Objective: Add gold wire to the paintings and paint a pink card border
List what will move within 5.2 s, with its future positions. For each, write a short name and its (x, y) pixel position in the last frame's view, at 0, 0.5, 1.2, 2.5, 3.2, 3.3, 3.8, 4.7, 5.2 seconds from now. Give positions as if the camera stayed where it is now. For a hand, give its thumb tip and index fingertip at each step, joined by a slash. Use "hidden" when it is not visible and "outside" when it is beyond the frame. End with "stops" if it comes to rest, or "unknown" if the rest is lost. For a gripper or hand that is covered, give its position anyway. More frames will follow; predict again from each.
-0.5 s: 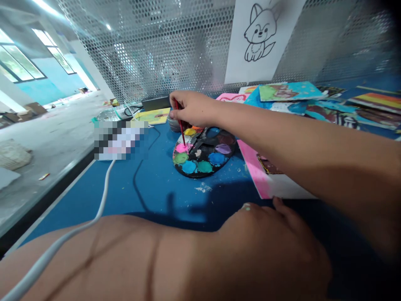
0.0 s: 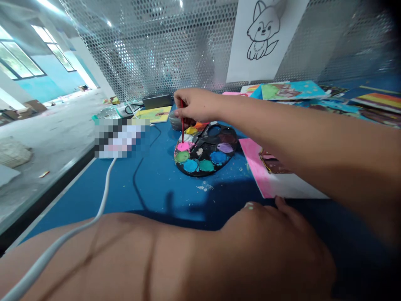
red paintbrush: (183, 123) (194, 113) (302, 169) (314, 177) (314, 175) (317, 177) (325, 178) (330, 189) (322, 175)
right hand: (176, 116)/(179, 113) (197, 94)/(205, 94) (317, 165)/(340, 163) (335, 171)/(360, 172) (336, 172)/(348, 173) (329, 174)/(333, 174) (331, 182)/(337, 179) (330, 184)/(349, 185) (344, 175)/(352, 174)

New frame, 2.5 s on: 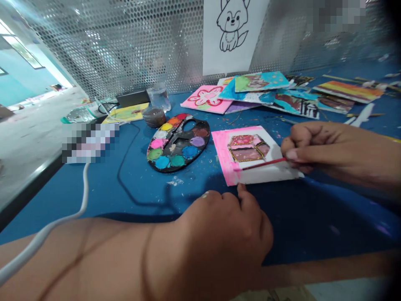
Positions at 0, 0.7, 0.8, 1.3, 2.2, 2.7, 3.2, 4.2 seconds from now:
red paintbrush: (269, 163) (268, 161) (270, 163) (278, 163) (281, 172) (276, 160) (280, 156) (286, 166)
left hand: (257, 237)/(249, 213) (258, 237)/(254, 222) (258, 237)/(253, 223) (257, 241)/(254, 222) (258, 238)/(253, 221) (255, 236)/(251, 215) (253, 234)/(250, 210) (255, 241)/(250, 211)
right hand: (279, 156)/(306, 155) (278, 157)/(296, 156) (274, 159)/(286, 159) (277, 166)/(291, 163) (277, 168)/(298, 167) (286, 159)/(301, 157) (284, 158)/(294, 154) (290, 162)/(300, 160)

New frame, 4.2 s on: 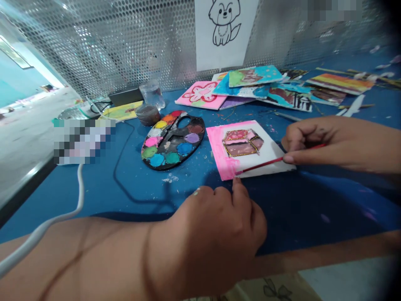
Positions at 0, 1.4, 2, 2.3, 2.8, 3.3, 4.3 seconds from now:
red paintbrush: (279, 159) (273, 158) (267, 158) (271, 163) (271, 151) (278, 137) (234, 111)
right hand: (282, 154)/(292, 153) (270, 156)/(287, 151) (267, 159)/(284, 154) (267, 162)/(284, 155) (275, 154)/(295, 150) (286, 138)/(296, 136) (229, 105)/(236, 101)

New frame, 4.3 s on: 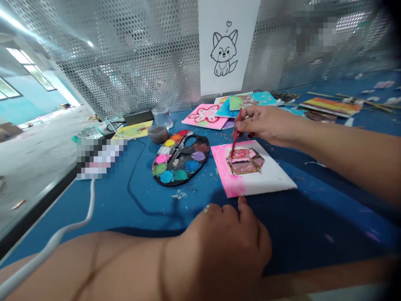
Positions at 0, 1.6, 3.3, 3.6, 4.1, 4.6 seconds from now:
red paintbrush: (236, 132) hidden (251, 122) (255, 119) (257, 122) (249, 129)
left hand: (264, 249)/(251, 221) (259, 251)/(252, 223) (261, 238)/(249, 220) (256, 242)/(239, 207) (256, 239)/(246, 215) (260, 232)/(253, 231)

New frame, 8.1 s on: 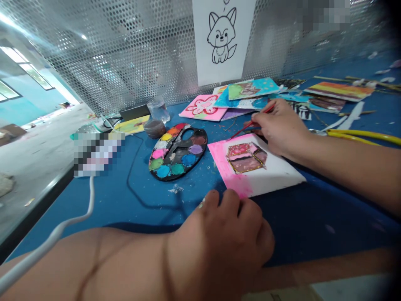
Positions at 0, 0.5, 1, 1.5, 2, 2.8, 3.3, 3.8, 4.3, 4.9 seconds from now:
red paintbrush: hidden hidden hidden (184, 129) (155, 105) (156, 131) (152, 130) (156, 130) (157, 133) (149, 134)
left hand: (255, 238)/(251, 223) (256, 238)/(252, 223) (258, 241)/(251, 223) (266, 233)/(255, 229) (267, 228)/(254, 232) (266, 227)/(258, 229) (266, 229)/(255, 228) (269, 232)/(257, 233) (268, 228)/(257, 232) (264, 226)/(253, 230)

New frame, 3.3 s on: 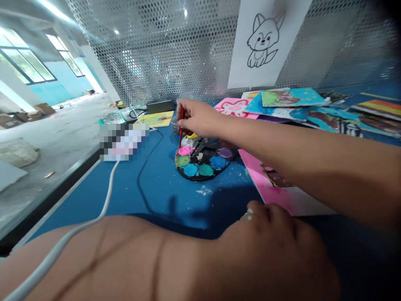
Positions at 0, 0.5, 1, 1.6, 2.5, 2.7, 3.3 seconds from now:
red paintbrush: (182, 125) (186, 126) (187, 129) (179, 128) (182, 128) (189, 129) (246, 115)
left hand: (311, 256)/(293, 251) (315, 260)/(298, 257) (315, 256)/(297, 257) (307, 251)/(290, 253) (303, 251)/(289, 254) (303, 249)/(292, 254) (303, 254)/(287, 245)
right hand: (181, 124)/(180, 119) (185, 124)/(182, 120) (183, 125)/(181, 120) (178, 125)/(178, 121) (179, 124)/(181, 120) (184, 124)/(187, 118) (246, 102)/(258, 98)

